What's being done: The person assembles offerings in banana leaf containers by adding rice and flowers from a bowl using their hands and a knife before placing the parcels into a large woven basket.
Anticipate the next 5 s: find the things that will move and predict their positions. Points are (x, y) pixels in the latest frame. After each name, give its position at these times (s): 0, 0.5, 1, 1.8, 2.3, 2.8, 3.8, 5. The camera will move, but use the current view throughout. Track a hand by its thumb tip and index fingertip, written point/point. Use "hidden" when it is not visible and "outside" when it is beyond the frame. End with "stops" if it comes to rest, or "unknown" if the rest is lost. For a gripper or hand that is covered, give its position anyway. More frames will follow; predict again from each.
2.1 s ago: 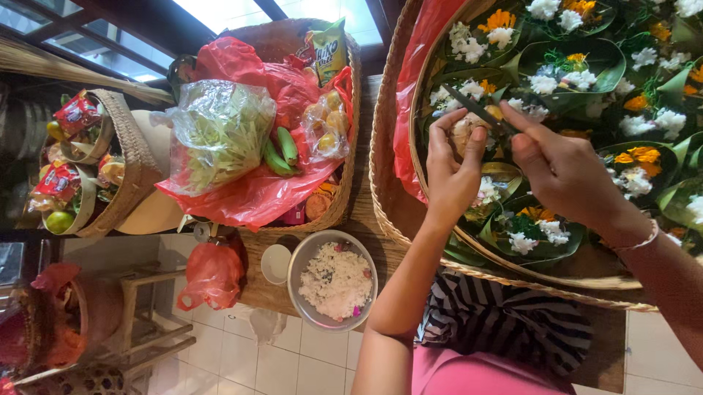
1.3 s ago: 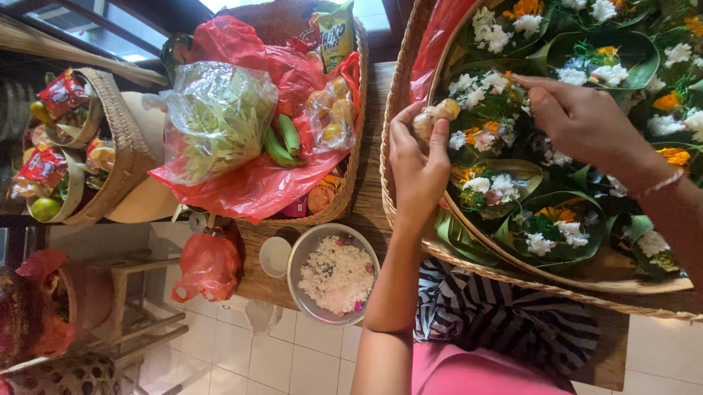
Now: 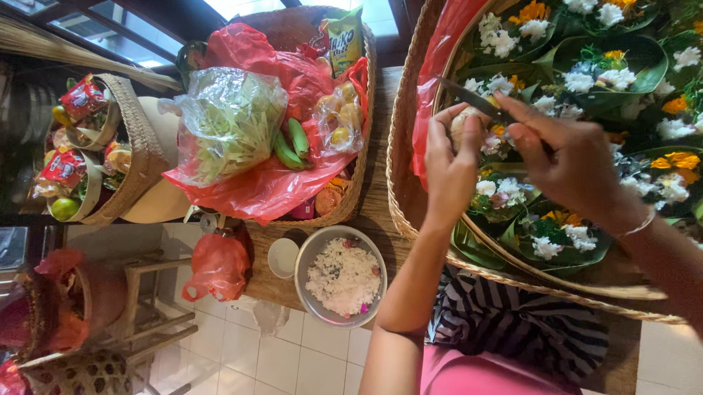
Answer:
small dark-bladed knife: (477, 101) (510, 42) outside (592, 66) (605, 80) (614, 71) (632, 53) hidden
yellowish piece of food: (468, 121) (457, 97) (475, 94) (569, 88) (568, 110) (527, 94) (600, 70) (648, 76)
left hand: (471, 120)/(465, 110) (444, 101)/(450, 95) (474, 97)/(470, 92) (542, 90)/(542, 84) (548, 101)/(557, 91) (507, 96)/(510, 91) (575, 78)/(580, 79) (612, 81)/(616, 89)
right hand: (511, 129)/(500, 94) (557, 60)/(537, 51) (533, 24)/(546, 30) (599, 115)/(594, 69) (610, 118)/(597, 78) (675, 1)/(631, 7) (645, 97)/(619, 65) outside

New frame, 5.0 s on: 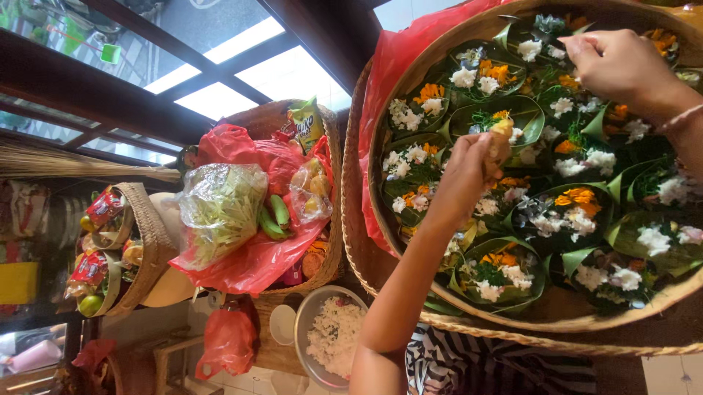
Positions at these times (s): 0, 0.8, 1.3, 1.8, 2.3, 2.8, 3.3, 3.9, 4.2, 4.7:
small dark-bladed knife: hidden (525, 122) (545, 137) (441, 235) (385, 287) (351, 319) (369, 308) (381, 311) stops
yellowish piece of food: (500, 134) (525, 134) (536, 149) (541, 154) (348, 245) (337, 303) (349, 308) (363, 314) stops
black and white striped plastic bag: (500, 364) (500, 364) (500, 364) (500, 364) (500, 364) (500, 364) (500, 364) (519, 336) (526, 345) (530, 376)
left hand: (481, 138)/(493, 141) (508, 133)/(519, 134) (526, 135)/(538, 138) (530, 144)/(534, 156) (331, 258)/(341, 247) (337, 305)/(329, 303) (350, 321)/(345, 313) (415, 381)/(425, 361) (413, 381)/(413, 357) outside/(410, 376)
right hand: (570, 43)/(567, 50) (554, 154)/(547, 117) (588, 157)/(570, 128) (655, 53)/(659, 88) (495, 236)/(486, 235) (360, 339)/(368, 304) (376, 326)/(381, 301) outside/(416, 392) outside/(508, 392) outside

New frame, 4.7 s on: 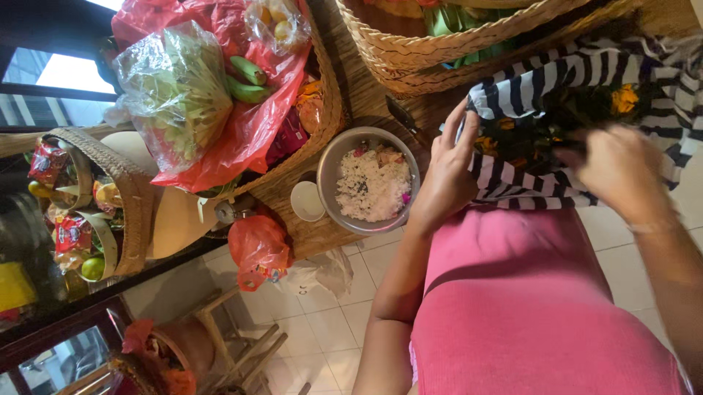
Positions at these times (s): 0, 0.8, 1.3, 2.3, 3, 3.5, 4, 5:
black and white striped plastic bag: (582, 126) (565, 118) (564, 123) (558, 108) stops
light green leaf cup with flowers: hidden hidden hidden (600, 62) outside outside outside outside
dark green leaf cup with flowers: hidden hidden hidden (621, 158) outside outside outside outside
left hand: (461, 175)/(475, 108) (459, 170)/(482, 102) (461, 175)/(489, 106) (561, 102)/(533, 57) outside outside outside outside
right hand: (558, 157)/(592, 151) (502, 133)/(515, 123) (522, 127)/(533, 120) (647, 128)/(626, 106) outside outside outside outside

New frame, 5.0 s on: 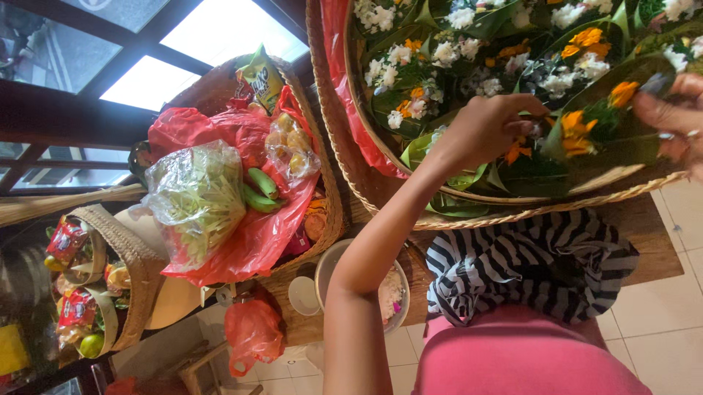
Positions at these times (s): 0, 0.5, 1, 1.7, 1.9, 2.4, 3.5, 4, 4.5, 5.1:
black and white striped plastic bag: (529, 269) (529, 269) (517, 269) (527, 264) (522, 275) (519, 276) (510, 281) (503, 287) (502, 275) (502, 275)
dark green leaf cup with flowers: (599, 126) (593, 133) (578, 156) stops
olive green leaf cup with flowers: hidden hidden hidden hidden hidden hidden hidden (482, 304) (524, 350) (482, 255)
green leaf cup with pale flowers: hidden hidden hidden hidden hidden hidden hidden hidden (528, 328) (493, 223)
left hand: (533, 123)/(547, 105) (530, 127)/(545, 117) (525, 319)/(522, 307) (456, 328)/(472, 277) (457, 336)/(482, 282) (458, 341)/(478, 284) (472, 350)/(490, 305) (457, 358)/(446, 338) (511, 369)/(500, 310) (466, 266)/(461, 207)
right hand: (634, 105)/(631, 104) (632, 121)/(664, 93) (577, 251)/(586, 242) (518, 292)/(525, 278) (498, 298)/(516, 279) (494, 298)/(511, 279) (468, 307)/(470, 273) (476, 294)/(502, 292) (527, 333)/(529, 310) (512, 193)/(504, 177)

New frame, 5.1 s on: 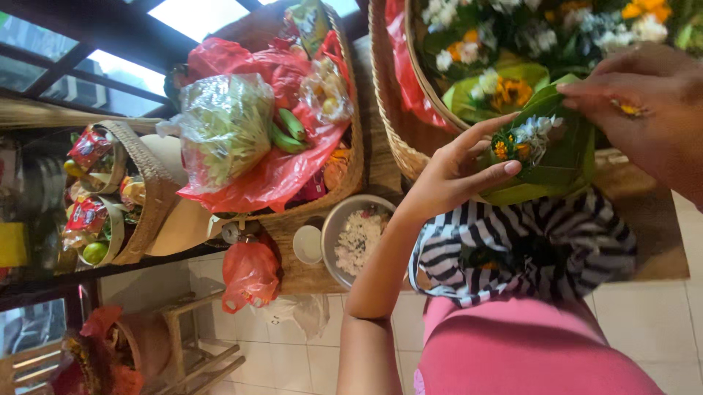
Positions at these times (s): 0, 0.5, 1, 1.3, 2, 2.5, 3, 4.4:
black and white striped plastic bag: (522, 247) (522, 247) (522, 247) (522, 247) (535, 249) (525, 249) (520, 249) (511, 263)
olive green leaf cup with flowers: (527, 165) (459, 60) (463, 35) (468, 28) hidden hidden hidden hidden
green leaf cup with pale flowers: (544, 134) (517, 16) (540, 30) (543, 45) stops
left hand: (511, 169)/(513, 120) (448, 58)/(454, 17) (438, 30)/outside (467, 72)/(468, 27) (471, 278)/(487, 251) (470, 300)/(492, 246) (466, 299)/(493, 246) (494, 261)/(496, 240)
right hand: (571, 101)/(568, 82) outside (587, 8)/(596, 7) (584, 43)/(591, 32) (570, 292)/(564, 274) (506, 273)/(530, 271) (504, 270)/(522, 260) (568, 260)/(566, 233)

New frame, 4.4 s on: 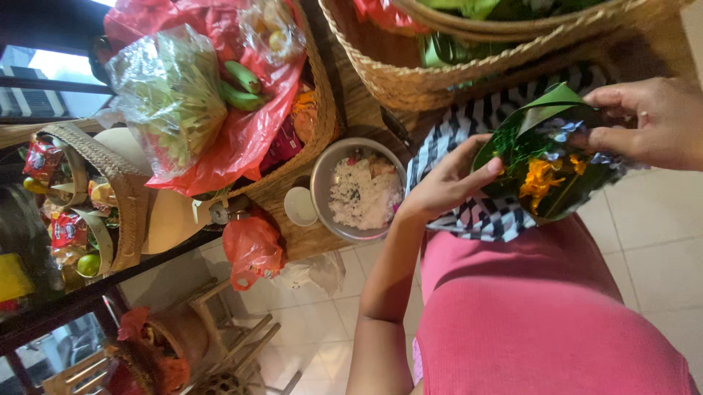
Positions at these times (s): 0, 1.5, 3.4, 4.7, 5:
black and white striped plastic bag: (500, 165) (500, 165) (500, 165) (548, 159) (538, 163)
dark green leaf cup with flowers: (538, 148) outside outside hidden hidden
dark green leaf cup with flowers: (555, 178) outside hidden hidden hidden
dark green leaf cup with flowers: hidden hidden hidden (532, 173) (518, 177)
left hand: (497, 161)/(497, 138) outside outside (489, 195)/(534, 154) (498, 215)/(514, 195)
right hand: (585, 141)/(579, 110) outside outside (549, 170)/(554, 172) (536, 172)/(537, 173)

